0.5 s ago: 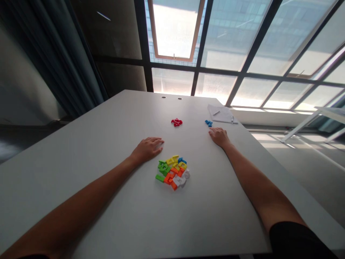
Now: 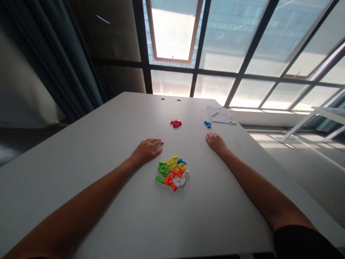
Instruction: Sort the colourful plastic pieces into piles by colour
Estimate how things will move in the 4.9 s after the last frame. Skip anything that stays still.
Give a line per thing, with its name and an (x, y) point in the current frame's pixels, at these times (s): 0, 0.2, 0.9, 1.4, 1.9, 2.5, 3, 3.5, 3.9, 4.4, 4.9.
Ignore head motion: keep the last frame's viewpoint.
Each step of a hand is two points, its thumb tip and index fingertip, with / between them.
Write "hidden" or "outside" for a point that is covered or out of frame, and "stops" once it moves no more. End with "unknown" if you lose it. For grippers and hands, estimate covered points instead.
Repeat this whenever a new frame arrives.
blue plastic piece: (182, 161) (182, 161) (193, 140) (206, 128) (206, 127) (206, 127) (206, 127) hidden hidden hidden hidden
yellow plastic piece: (175, 159) (175, 159) (175, 159) (175, 159) (175, 159) (175, 159) (178, 152) (191, 132) (191, 128) (192, 122) (192, 122)
right hand: (206, 137)/(205, 138) (193, 147)/(191, 149) (197, 142)/(195, 142) (206, 132)/(207, 127) (205, 134)/(205, 130) (189, 149)/(184, 150) (183, 154)/(177, 156) (190, 138)/(190, 133) (188, 128)/(190, 122) (191, 136)/(189, 136) (174, 164)/(169, 164)

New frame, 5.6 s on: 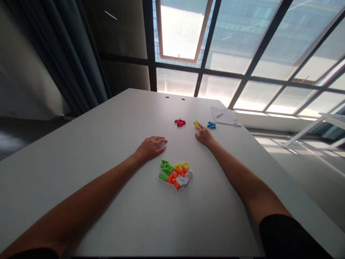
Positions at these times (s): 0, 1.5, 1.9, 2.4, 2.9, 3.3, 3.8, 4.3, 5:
yellow plastic piece: (185, 165) (185, 165) (185, 163) (200, 135) (199, 127) stops
yellow plastic piece: (179, 166) (179, 166) (179, 166) (179, 166) (179, 166) (179, 166) (177, 166) (195, 141) (200, 133)
right hand: (197, 133)/(195, 127) (195, 148)/(192, 142) (191, 164)/(186, 164) (202, 136)/(200, 134) (200, 128)/(199, 126) (200, 134)/(199, 133) (184, 166)/(177, 166) (198, 144)/(194, 140) (201, 140)/(199, 136)

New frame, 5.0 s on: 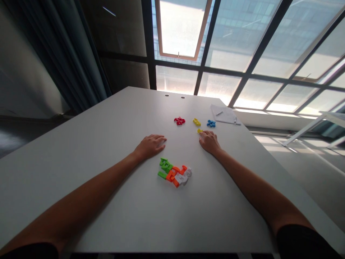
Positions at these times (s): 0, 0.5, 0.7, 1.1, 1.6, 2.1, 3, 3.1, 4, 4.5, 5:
orange plastic piece: (183, 170) (183, 170) (183, 170) (183, 170) (184, 169) (192, 142) (195, 137) stops
orange plastic piece: (177, 170) (177, 170) (177, 170) (177, 170) (177, 170) (177, 170) (177, 170) (177, 170) (200, 138) stops
right hand: (200, 138)/(198, 134) (198, 133)/(196, 129) (197, 132)/(196, 129) (199, 136)/(197, 135) (188, 166)/(184, 169) (195, 150)/(192, 142) (187, 160)/(182, 156) (182, 170)/(175, 167) (202, 145)/(200, 136) (201, 144)/(198, 136) (197, 144)/(195, 137)

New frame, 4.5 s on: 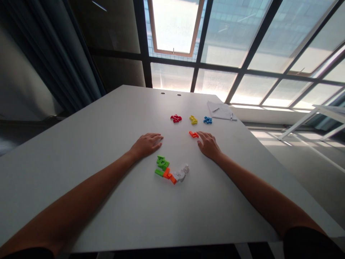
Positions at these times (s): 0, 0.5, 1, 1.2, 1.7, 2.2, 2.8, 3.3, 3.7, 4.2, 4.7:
orange plastic piece: (167, 173) (167, 173) (167, 173) (167, 173) (167, 173) (167, 173) (181, 150) (189, 146) (188, 139) (188, 135) (190, 132)
right hand: (198, 141)/(195, 133) (195, 141)/(192, 134) (200, 139)/(201, 134) (200, 139)/(199, 134) (198, 140)/(195, 134) (187, 156)/(182, 155) (184, 153)/(179, 150) (191, 147)/(187, 146) (192, 146)/(188, 137) (190, 143)/(187, 136) (190, 139)/(190, 127)

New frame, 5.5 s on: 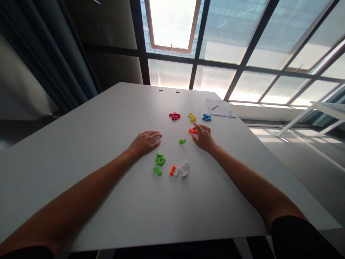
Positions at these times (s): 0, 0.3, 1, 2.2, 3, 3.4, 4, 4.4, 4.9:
green plastic piece: (182, 141) (182, 141) (180, 145) (169, 131) stops
green plastic piece: (160, 157) (160, 157) (160, 157) (160, 157) (162, 156) (167, 151) (173, 140) (172, 132) (171, 131)
left hand: (159, 141)/(162, 137) (159, 141)/(162, 137) (159, 142)/(163, 137) (164, 139)/(169, 132) (162, 152)/(163, 153) (166, 153)/(168, 149) (161, 139)/(164, 130) (166, 136)/(168, 127) (166, 136)/(169, 127)
right hand: (193, 135)/(191, 123) (187, 141)/(181, 140) (183, 144)/(178, 144) (181, 148)/(176, 145) (182, 148)/(178, 148) (179, 151)/(174, 151) (179, 145)/(174, 145) (176, 138)/(173, 137) (176, 138)/(172, 137)

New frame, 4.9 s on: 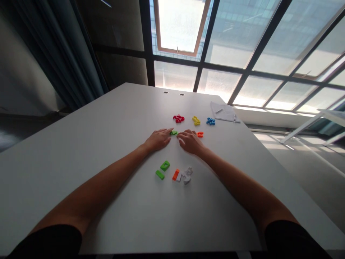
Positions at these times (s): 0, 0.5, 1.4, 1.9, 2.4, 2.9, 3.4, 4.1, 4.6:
green plastic piece: (165, 165) (165, 165) (172, 137) (174, 136) stops
green plastic bar: (160, 175) (160, 175) (160, 175) (160, 175) (160, 175) (160, 175) (169, 156) (165, 138) (169, 136)
left hand: (170, 138)/(173, 129) (166, 151)/(172, 155) (167, 143)/(171, 137) (172, 143)/(173, 132) (171, 145)/(173, 140) (166, 159)/(169, 158) (169, 158)/(166, 156) (162, 137)/(163, 137) (165, 140)/(169, 136)
right hand: (180, 141)/(176, 139) (184, 150)/(180, 152) stops

